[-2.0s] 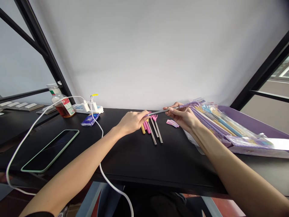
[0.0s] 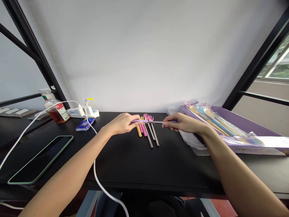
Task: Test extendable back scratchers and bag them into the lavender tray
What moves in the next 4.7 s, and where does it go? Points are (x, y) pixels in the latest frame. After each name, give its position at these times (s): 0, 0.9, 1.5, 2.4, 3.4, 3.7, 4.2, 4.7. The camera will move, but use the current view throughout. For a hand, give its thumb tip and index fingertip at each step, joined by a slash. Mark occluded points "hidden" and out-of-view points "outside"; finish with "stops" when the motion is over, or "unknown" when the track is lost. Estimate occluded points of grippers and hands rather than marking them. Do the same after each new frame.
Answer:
purple extendable back scratcher: (154, 122) (157, 124) (155, 122) (159, 116) (154, 116) (158, 119) (163, 119) (161, 115)
left hand: (142, 122)/(137, 126) (147, 126)/(144, 126) (145, 124)/(147, 122) (153, 122)/(150, 123) (151, 120)/(143, 121) (155, 123)/(148, 122) (165, 122)/(152, 129) (158, 119)/(152, 127)
right hand: (163, 126)/(164, 130) (161, 126)/(167, 132) (163, 125)/(165, 127) (172, 95)/(179, 111) (173, 100)/(173, 112) (174, 99)/(177, 116) (167, 104)/(179, 113) (171, 99)/(176, 110)

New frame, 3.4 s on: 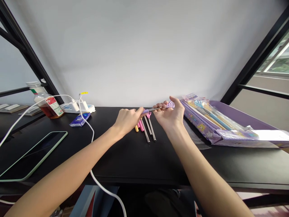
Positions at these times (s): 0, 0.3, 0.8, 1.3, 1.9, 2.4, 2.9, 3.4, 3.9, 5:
purple extendable back scratcher: (151, 110) (156, 113) (160, 114) (158, 109) (160, 111) (162, 113) (139, 108) (146, 117) (146, 118) (145, 111)
left hand: (148, 114)/(140, 116) (152, 118)/(145, 117) (162, 117)/(149, 124) (155, 113)/(149, 122) (157, 115)/(150, 121) (163, 115)/(152, 125) (138, 110)/(136, 112) (145, 118)/(142, 119) (146, 120)/(146, 118) (136, 114)/(133, 115)
right hand: (171, 93)/(171, 106) (172, 92)/(175, 110) (165, 97)/(177, 107) (170, 92)/(174, 104) (170, 90)/(178, 105) (175, 88)/(179, 107) (158, 101)/(157, 98) (159, 116)/(158, 117) (152, 119)/(151, 123) (169, 114)/(171, 118)

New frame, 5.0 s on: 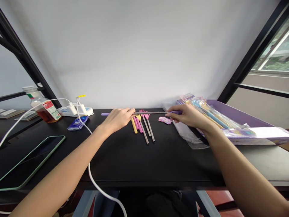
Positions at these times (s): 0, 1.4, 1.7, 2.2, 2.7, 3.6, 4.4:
purple extendable back scratcher: (144, 113) (169, 104) (155, 105) (148, 111) (160, 104) (149, 111) (160, 108)
left hand: (134, 115)/(131, 116) (116, 110)/(115, 112) (128, 110)/(127, 109) (142, 115)/(137, 118) (109, 109)/(105, 113) (143, 114)/(136, 118) (109, 112)/(106, 118)
right hand: (167, 115)/(169, 118) (257, 94)/(254, 98) (198, 92)/(199, 102) (160, 106)/(161, 117) (246, 95)/(241, 105) (162, 106)/(163, 115) (245, 94)/(238, 106)

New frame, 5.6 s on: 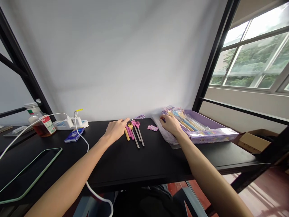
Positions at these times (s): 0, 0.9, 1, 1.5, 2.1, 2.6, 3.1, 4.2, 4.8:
purple extendable back scratcher: (129, 120) (132, 126) (133, 126) (130, 121) (135, 123) (145, 114) (139, 121) (143, 123) (143, 124)
clear plastic sleeve bag: hidden (164, 130) (163, 128) (152, 120) (146, 128) (138, 125) (127, 121) (108, 123) (109, 123)
left hand: (125, 124)/(129, 120) (129, 130)/(134, 127) (129, 130)/(134, 127) (134, 118)/(136, 124) (138, 121)/(142, 122) (129, 119)/(126, 115) (130, 120)/(126, 116) (127, 119)/(125, 115) (126, 117)/(126, 117)
right hand: (160, 119)/(159, 119) (161, 126)/(161, 125) (161, 124)/(161, 124) (151, 120)/(149, 120) (132, 134)/(137, 137) (148, 116)/(144, 120) (145, 123)/(144, 124) (151, 122)/(152, 123) (150, 122)/(152, 124)

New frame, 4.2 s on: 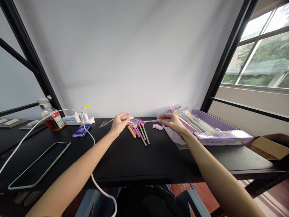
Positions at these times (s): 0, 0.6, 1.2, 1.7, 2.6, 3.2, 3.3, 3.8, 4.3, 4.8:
purple extendable back scratcher: (148, 121) (148, 123) (146, 122) (143, 118) (141, 121) (142, 120) (141, 119) (133, 117) (131, 116) (129, 116)
clear plastic sleeve bag: (114, 120) (114, 120) (114, 120) (125, 116) (130, 121) (133, 118) (133, 117) (128, 116) stops
left hand: (133, 117)/(131, 113) (132, 115)/(131, 115) (133, 115)/(132, 116) (140, 119)/(140, 113) (146, 124)/(149, 116) (140, 119)/(143, 112) (138, 117)/(141, 110) (135, 116)/(134, 105) (132, 113)/(132, 104) (137, 116)/(139, 111)
right hand: (157, 121)/(158, 122) (156, 121)/(157, 123) (155, 121)/(155, 123) (154, 119)/(155, 121) (154, 118)/(155, 119) (157, 114)/(157, 118) (156, 114)/(158, 117) (157, 116)/(157, 116) (154, 120)/(153, 118) (150, 122)/(152, 121)

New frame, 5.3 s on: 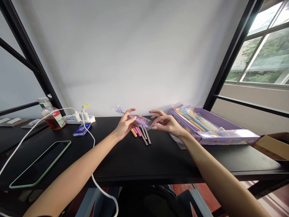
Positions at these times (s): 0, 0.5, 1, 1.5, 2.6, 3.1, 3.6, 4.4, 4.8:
purple extendable back scratcher: (131, 118) (135, 120) (136, 120) (140, 126) (158, 164) (158, 163) (156, 159) stops
clear plastic sleeve bag: (131, 118) (134, 119) (135, 119) (140, 125) (164, 167) (163, 166) stops
small pink paper label: hidden hidden hidden hidden (157, 125) (152, 119) (151, 120) (144, 124) (143, 124)
left hand: (138, 116)/(137, 110) (144, 122)/(143, 117) (149, 133)/(144, 115) (140, 119)/(139, 113) (142, 127)/(144, 122) (138, 125)/(137, 128) (142, 123)/(140, 119) (143, 122)/(144, 121) (143, 123)/(144, 119)
right hand: (154, 129)/(153, 126) (148, 128)/(152, 128) (150, 125)/(151, 121) (153, 136)/(153, 129) (159, 126)/(158, 126) (155, 121)/(156, 121) (150, 125)/(157, 126) (149, 124)/(145, 124) (148, 126)/(141, 125)

